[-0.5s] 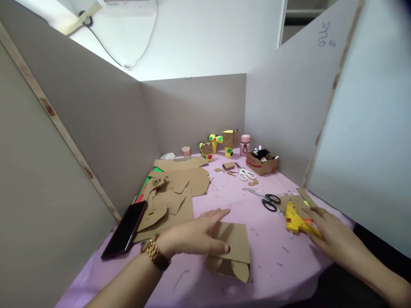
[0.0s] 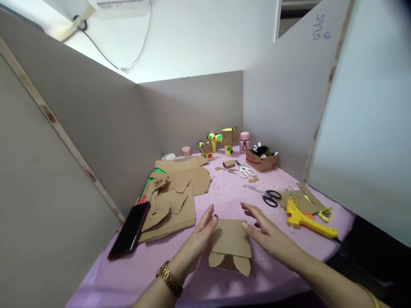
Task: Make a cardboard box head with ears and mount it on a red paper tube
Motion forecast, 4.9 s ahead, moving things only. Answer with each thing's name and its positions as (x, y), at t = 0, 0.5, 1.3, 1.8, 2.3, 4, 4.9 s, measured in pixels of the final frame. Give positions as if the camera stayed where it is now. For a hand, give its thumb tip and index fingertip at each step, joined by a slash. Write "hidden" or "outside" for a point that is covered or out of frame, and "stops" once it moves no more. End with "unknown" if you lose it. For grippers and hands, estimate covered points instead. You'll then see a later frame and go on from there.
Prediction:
cardboard box head with ears: (230, 246) (230, 246) (233, 246) (233, 246) (233, 244) (236, 252) (235, 252)
left hand: (218, 216)/(213, 207) (206, 219)/(210, 213) (210, 228)/(218, 219) (215, 230)/(216, 218) (223, 241)/(218, 218) (224, 246)/(247, 240) (222, 247)/(245, 233)
right hand: (243, 222)/(240, 204) (265, 225)/(256, 217) (255, 233)/(251, 223) (246, 231)/(246, 223) (245, 238)/(247, 221) (243, 240)/(235, 207) (240, 247)/(233, 213)

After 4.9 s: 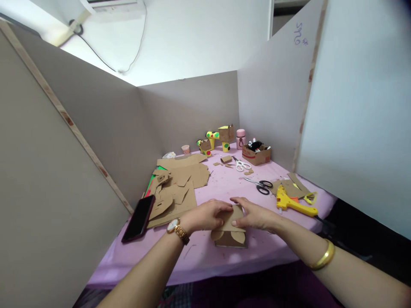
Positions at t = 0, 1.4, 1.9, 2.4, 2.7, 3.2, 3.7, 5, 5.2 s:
cardboard box head with ears: (229, 227) (241, 204) (231, 206) (223, 211) (240, 228) (238, 227) (231, 214) (230, 208) (230, 210)
left hand: (218, 224)/(238, 213) (222, 222)/(200, 206) (248, 231)/(218, 208) (232, 237)/(206, 207) (233, 262)/(219, 206) (227, 241)/(219, 211) (220, 213)/(212, 197) (213, 194)/(216, 193) (215, 193)/(219, 201)
right hand: (233, 225)/(229, 199) (238, 220)/(263, 199) (241, 237)/(258, 214) unknown

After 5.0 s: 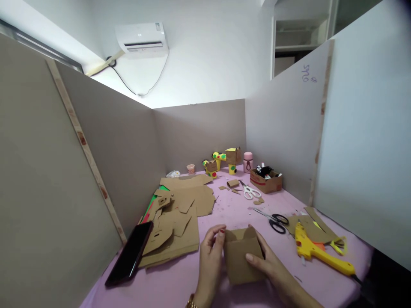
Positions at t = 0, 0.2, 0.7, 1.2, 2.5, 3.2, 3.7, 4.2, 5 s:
cardboard box head with ears: (243, 255) (243, 257) (242, 257) (247, 245) (243, 224) stops
left hand: (222, 232)/(225, 230) (225, 231)/(230, 242) (230, 245)/(218, 228) unknown
right hand: (249, 254)/(249, 227) (250, 258)/(249, 228) (251, 255)/(249, 226) (266, 237)/(261, 221) (261, 293)/(255, 305) outside (269, 300)/(263, 297) outside outside

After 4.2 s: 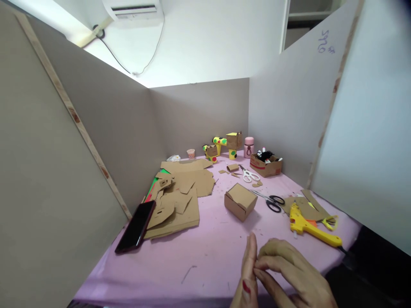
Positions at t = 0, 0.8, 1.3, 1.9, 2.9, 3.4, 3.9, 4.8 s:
cardboard box head with ears: (240, 201) (240, 201) (240, 201) (240, 201) (234, 213) (248, 236) (250, 239) (253, 245)
left hand: (253, 272)/(255, 237) (235, 268)/(257, 242) (246, 276)/(256, 240) (224, 241)/(249, 235) (232, 216)/(210, 196) (237, 226)/(222, 212) unknown
right hand: (261, 272)/(258, 274) (260, 269)/(256, 269) (258, 267)/(256, 274) (266, 257)/(270, 270) (245, 221)/(255, 193) (255, 226)/(252, 209) (265, 213)/(256, 206) (257, 230)/(255, 211)

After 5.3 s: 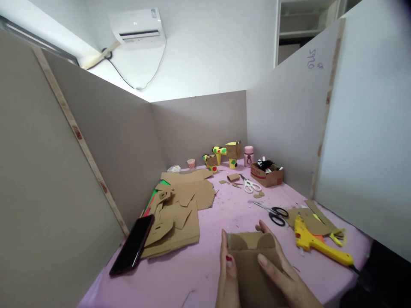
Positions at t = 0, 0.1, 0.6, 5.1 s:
cardboard box head with ears: (256, 269) (256, 269) (248, 247) (221, 170)
left hand: (227, 249)/(225, 231) (229, 252)/(224, 230) (254, 275)/(210, 221) (216, 185)/(216, 182)
right hand: (259, 252)/(262, 225) (259, 253)/(263, 225) (258, 273)/(259, 213) unknown

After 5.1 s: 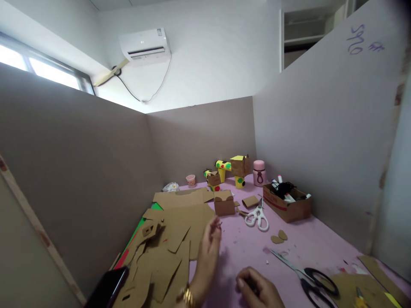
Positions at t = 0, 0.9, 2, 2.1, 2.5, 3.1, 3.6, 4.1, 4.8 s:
cardboard box head with ears: (224, 203) (226, 203) (225, 224) (225, 224) (226, 224) (224, 225) (223, 228) (222, 227) (223, 198)
left hand: (218, 229)/(217, 219) (225, 204)/(215, 188) (214, 216)/(218, 218) (214, 216)/(218, 218) (218, 218)/(218, 216) (223, 222)/(210, 208) (221, 222)/(208, 209) (223, 223)/(210, 209) (202, 218)/(222, 214)

